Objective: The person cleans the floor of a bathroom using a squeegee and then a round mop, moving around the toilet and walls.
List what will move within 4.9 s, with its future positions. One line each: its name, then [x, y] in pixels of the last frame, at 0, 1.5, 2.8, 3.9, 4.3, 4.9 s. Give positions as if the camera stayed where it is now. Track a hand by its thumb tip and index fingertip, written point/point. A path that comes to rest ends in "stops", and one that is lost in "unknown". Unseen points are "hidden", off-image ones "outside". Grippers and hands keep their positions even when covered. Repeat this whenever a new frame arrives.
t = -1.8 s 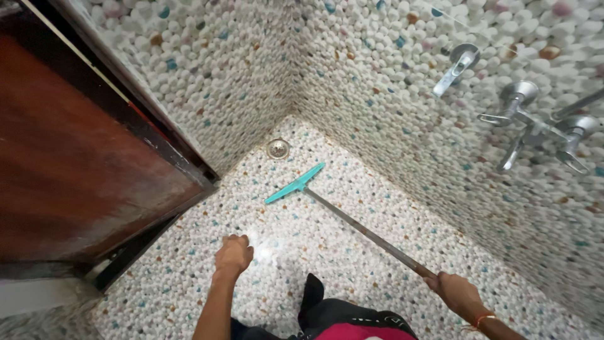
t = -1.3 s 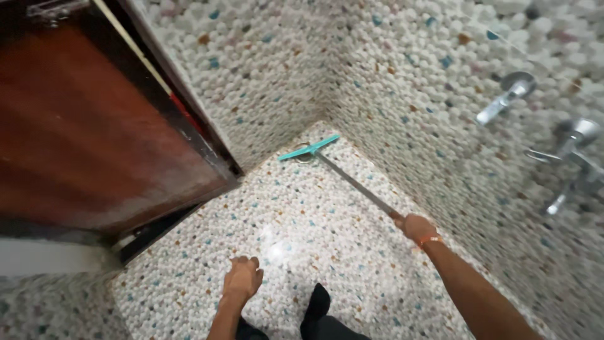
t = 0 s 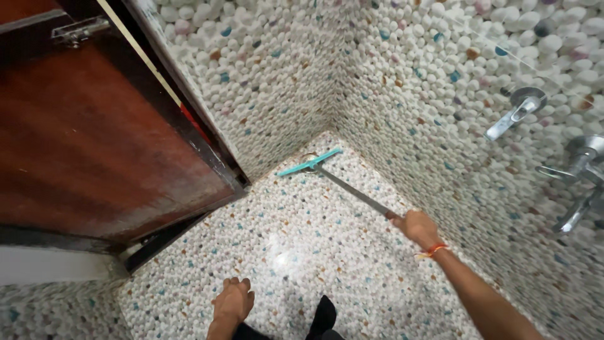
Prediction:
teal squeegee with long metal handle: [349, 188] [348, 185] [383, 189] [358, 173] [326, 162] [372, 229]
left hand: [251, 295]/[246, 289] [335, 215]/[333, 237] [354, 240]/[363, 214] [316, 179]/[317, 176] [263, 152]/[265, 150] [316, 222]/[315, 222]
right hand: [391, 221]/[408, 230] [341, 211]/[340, 213] [364, 209]/[355, 219] [326, 170]/[323, 174] [279, 143]/[277, 148] [330, 208]/[331, 214]

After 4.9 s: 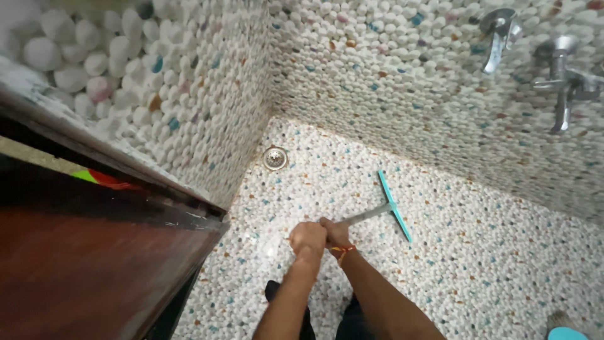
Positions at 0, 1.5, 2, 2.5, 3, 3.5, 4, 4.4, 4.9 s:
teal squeegee with long metal handle: [367, 214] [288, 158] [269, 163] [279, 154] [273, 186] [309, 201] [336, 285] [352, 300] [373, 280]
left hand: [315, 239]/[314, 239] [234, 202]/[233, 205] [212, 199]/[209, 202] [269, 221]/[259, 214] [256, 220]/[238, 215] [279, 224]/[242, 219] [273, 221]/[260, 234] [255, 269]/[245, 281] [287, 277]/[276, 298]
right hand: [318, 217]/[323, 222] [237, 187]/[240, 194] [215, 186]/[228, 196] [255, 193]/[259, 195] [244, 198]/[243, 201] [252, 197]/[253, 207] [392, 332]/[383, 314] outside outside

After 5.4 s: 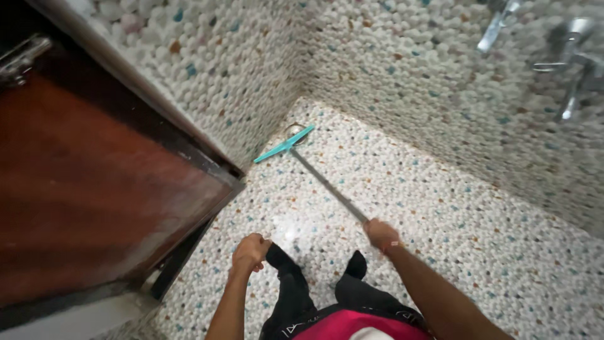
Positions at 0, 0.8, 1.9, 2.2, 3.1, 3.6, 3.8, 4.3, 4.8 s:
teal squeegee with long metal handle: [326, 183] [381, 251] [382, 237] [363, 202] outside outside outside outside outside
left hand: [269, 240]/[264, 248] [278, 240]/[274, 247] [304, 241]/[298, 246] [330, 245]/[321, 248] outside outside outside outside outside
right hand: [365, 221]/[372, 227] [440, 311]/[450, 322] [425, 305]/[434, 315] [377, 263]/[380, 270] outside outside outside outside outside

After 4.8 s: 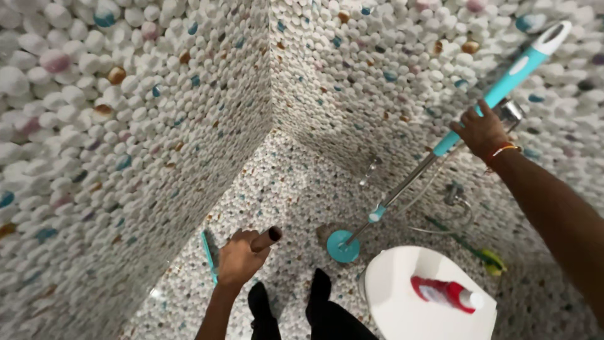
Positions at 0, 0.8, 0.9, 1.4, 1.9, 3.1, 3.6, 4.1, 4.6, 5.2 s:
teal squeegee with long metal handle: [238, 252] [233, 254] [233, 253] [249, 246] [246, 247] [249, 246] [252, 243] [250, 249] [253, 248] [234, 260]
round mop with teal handle: [429, 160] [428, 170] [430, 163] [390, 247] [364, 247] [359, 229] [333, 244] [326, 218] [358, 264] [333, 214]
left hand: [266, 247]/[258, 244] [258, 243]/[252, 242] [258, 243]/[251, 240] [268, 242]/[263, 238] [271, 240]/[262, 235] [275, 238]/[266, 231] [271, 241]/[265, 233] [268, 244]/[263, 238] [273, 243]/[265, 237] [253, 249]/[247, 243]
right hand: [465, 134]/[453, 125] [501, 149]/[503, 142] [502, 148]/[504, 139] [426, 283]/[425, 279] [404, 298]/[406, 300] [408, 300]/[407, 287] [349, 285]/[358, 293] [335, 245]/[342, 255] [374, 306]/[386, 319] [341, 245]/[348, 258]

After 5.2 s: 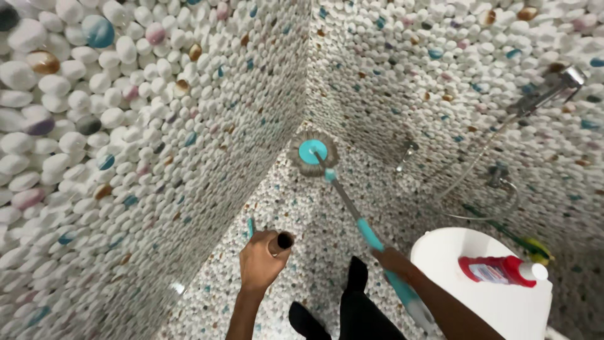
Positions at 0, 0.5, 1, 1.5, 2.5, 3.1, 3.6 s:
teal squeegee with long metal handle: [268, 253] [248, 253] [250, 253] [250, 251] [246, 257] [228, 264] [244, 200]
round mop with teal handle: [360, 219] [339, 192] [352, 251] [343, 212] [343, 255] [352, 242] [356, 236]
left hand: [286, 243]/[280, 237] [263, 246]/[258, 241] [267, 249]/[262, 238] [268, 246]/[263, 241] [263, 244]/[254, 246] [247, 253]/[232, 262] [253, 192]/[249, 188]
right hand: [369, 248]/[376, 262] [344, 223]/[353, 230] [374, 293]/[383, 298] [350, 254]/[357, 259] [378, 309]/[381, 299] [383, 288]/[385, 284] [382, 280]/[385, 270]

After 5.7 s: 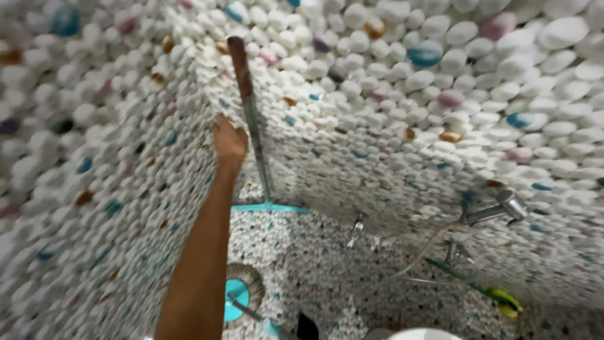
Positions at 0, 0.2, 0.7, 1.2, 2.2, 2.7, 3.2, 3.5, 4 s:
round mop with teal handle: [281, 332] [307, 325] [326, 309] [335, 314] [283, 324] outside outside outside outside
left hand: [239, 129]/[221, 116] [272, 193]/[262, 183] [288, 262]/[280, 255] outside outside outside outside outside outside
right hand: outside/[376, 336] outside/[369, 338] outside/[354, 337] [355, 328]/[354, 333] outside outside outside outside outside

